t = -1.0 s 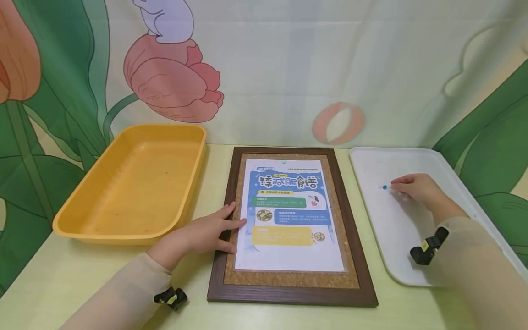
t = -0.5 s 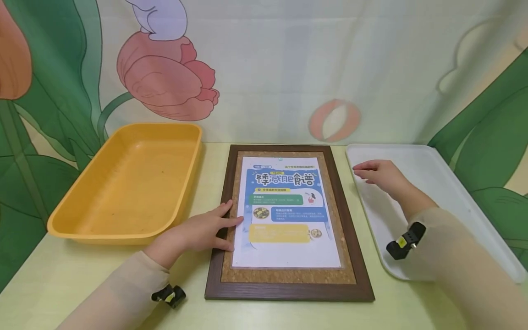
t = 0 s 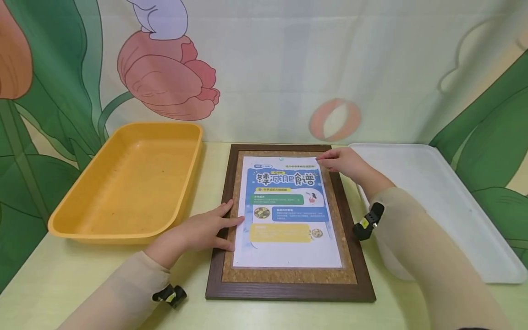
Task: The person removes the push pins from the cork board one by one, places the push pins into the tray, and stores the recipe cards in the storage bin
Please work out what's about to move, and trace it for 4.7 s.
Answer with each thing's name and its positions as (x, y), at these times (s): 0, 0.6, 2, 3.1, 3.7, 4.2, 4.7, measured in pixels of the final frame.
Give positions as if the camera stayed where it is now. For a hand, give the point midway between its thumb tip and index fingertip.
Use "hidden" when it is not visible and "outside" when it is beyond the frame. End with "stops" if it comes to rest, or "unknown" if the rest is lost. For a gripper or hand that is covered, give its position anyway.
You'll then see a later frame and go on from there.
right hand: (313, 161) (296, 154) (281, 160) (282, 160) (282, 161) (281, 162) (285, 164)

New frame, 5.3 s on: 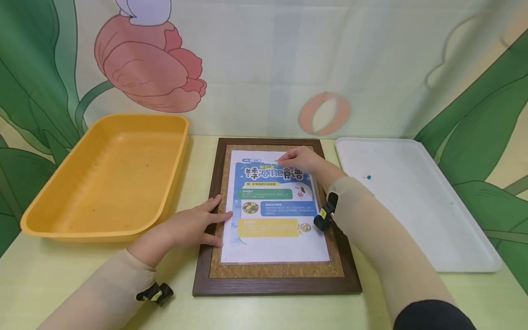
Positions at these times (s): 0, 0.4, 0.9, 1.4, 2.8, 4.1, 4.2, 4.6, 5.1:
light teal push pin: (277, 162) (281, 164) (284, 171) (287, 175) (302, 180) (323, 183) (325, 182) (330, 182) (337, 180)
right hand: (277, 164) (280, 166) (282, 171) (286, 175) (299, 180) (320, 180) (321, 181) (326, 180) (332, 179)

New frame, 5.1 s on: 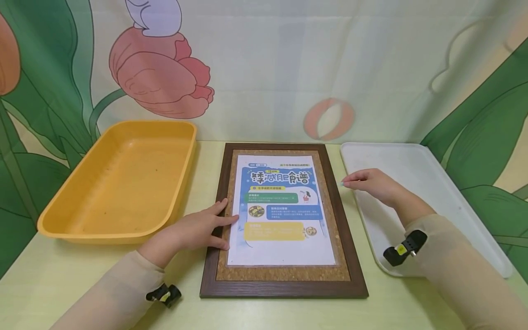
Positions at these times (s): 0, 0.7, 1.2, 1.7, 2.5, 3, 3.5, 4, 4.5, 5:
light teal push pin: (342, 183) (357, 182) (369, 181) (380, 182) (375, 187) stops
right hand: (337, 183) (350, 181) (361, 181) (370, 182) (368, 186) (366, 186) (365, 182) (329, 196) (324, 213) (324, 215)

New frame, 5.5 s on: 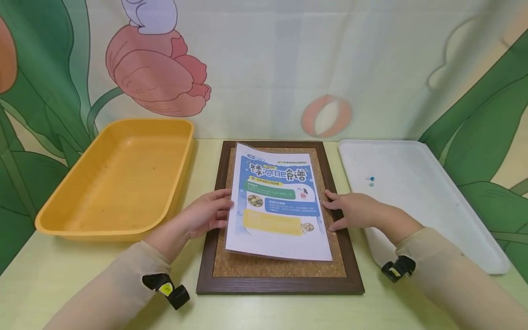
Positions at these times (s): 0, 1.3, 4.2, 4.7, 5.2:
colorful printed recipe card: (276, 201) (256, 190) hidden hidden hidden
left hand: (238, 194) (212, 196) unknown

